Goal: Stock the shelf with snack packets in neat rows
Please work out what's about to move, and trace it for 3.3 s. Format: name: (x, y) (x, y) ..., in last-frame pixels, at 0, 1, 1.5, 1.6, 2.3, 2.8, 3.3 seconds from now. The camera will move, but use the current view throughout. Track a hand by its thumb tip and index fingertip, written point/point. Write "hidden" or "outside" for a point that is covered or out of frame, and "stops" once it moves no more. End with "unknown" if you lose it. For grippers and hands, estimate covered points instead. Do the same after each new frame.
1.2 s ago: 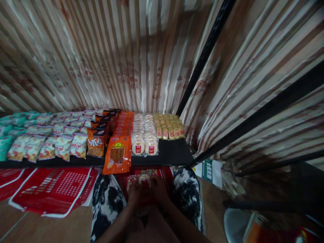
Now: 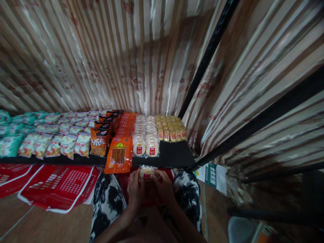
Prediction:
white round rice cracker packet with red label: (147, 173) (141, 158) (139, 153) stops
left hand: (140, 178)/(140, 169) (140, 172)/(139, 159) (140, 173)/(142, 159) stops
right hand: (155, 175)/(153, 173) (147, 158)/(146, 156) (145, 155)/(144, 153) (145, 155)/(144, 152) (146, 157)/(144, 150) (155, 155)/(155, 147) (153, 155)/(156, 146)

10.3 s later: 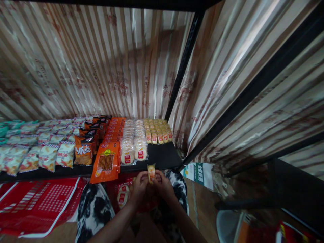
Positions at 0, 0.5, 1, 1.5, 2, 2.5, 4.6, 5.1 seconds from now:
small yellow snack packet: (151, 173) (156, 161) (156, 152) (153, 146) (151, 142) stops
left hand: (148, 178)/(150, 174) (152, 169)/(154, 161) (156, 166)/(157, 157) (157, 155)/(155, 150) (158, 148)/(156, 145) (158, 147)/(156, 144) (164, 152)/(162, 146) unknown
right hand: (153, 178)/(152, 172) (158, 164)/(157, 161) (158, 155)/(158, 152) (156, 149)/(155, 146) (154, 146)/(153, 143) (153, 146)/(152, 143) unknown

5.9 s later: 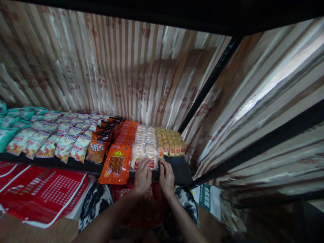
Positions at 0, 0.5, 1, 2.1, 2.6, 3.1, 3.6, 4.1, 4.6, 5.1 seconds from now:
left hand: (148, 168)/(153, 162) (140, 158)/(140, 151) (133, 145)/(132, 141) (133, 145)/(133, 144) (134, 144)/(135, 143) (133, 149)/(133, 150) (132, 151)/(134, 151) (132, 151)/(134, 152) (131, 151)/(133, 150) (133, 162)/(133, 158)
right hand: (162, 166)/(159, 161) (149, 147)/(147, 145) (147, 143)/(145, 141) (145, 143)/(143, 143) (147, 143)/(145, 144) (145, 146)/(144, 146) (145, 145)/(143, 147) (144, 149)/(143, 149) stops

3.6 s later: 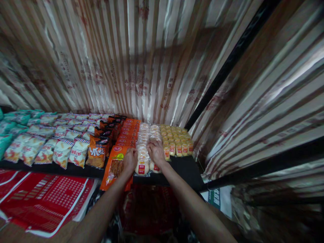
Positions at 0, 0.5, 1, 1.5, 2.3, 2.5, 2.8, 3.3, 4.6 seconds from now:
left hand: (135, 153)/(137, 153) (135, 153)/(136, 154) (134, 153)/(136, 153) (136, 165)/(136, 162) (133, 164)/(135, 163) (138, 166)/(140, 166) (139, 169)/(142, 167) (150, 169)/(153, 168) (154, 178)/(158, 173)
right hand: (148, 147)/(147, 148) (148, 151)/(147, 151) (148, 149)/(146, 151) (148, 150)/(146, 150) (149, 156)/(147, 156) (148, 154)/(146, 155) (155, 154)/(152, 151) (167, 153)/(164, 153) (166, 156)/(163, 156)

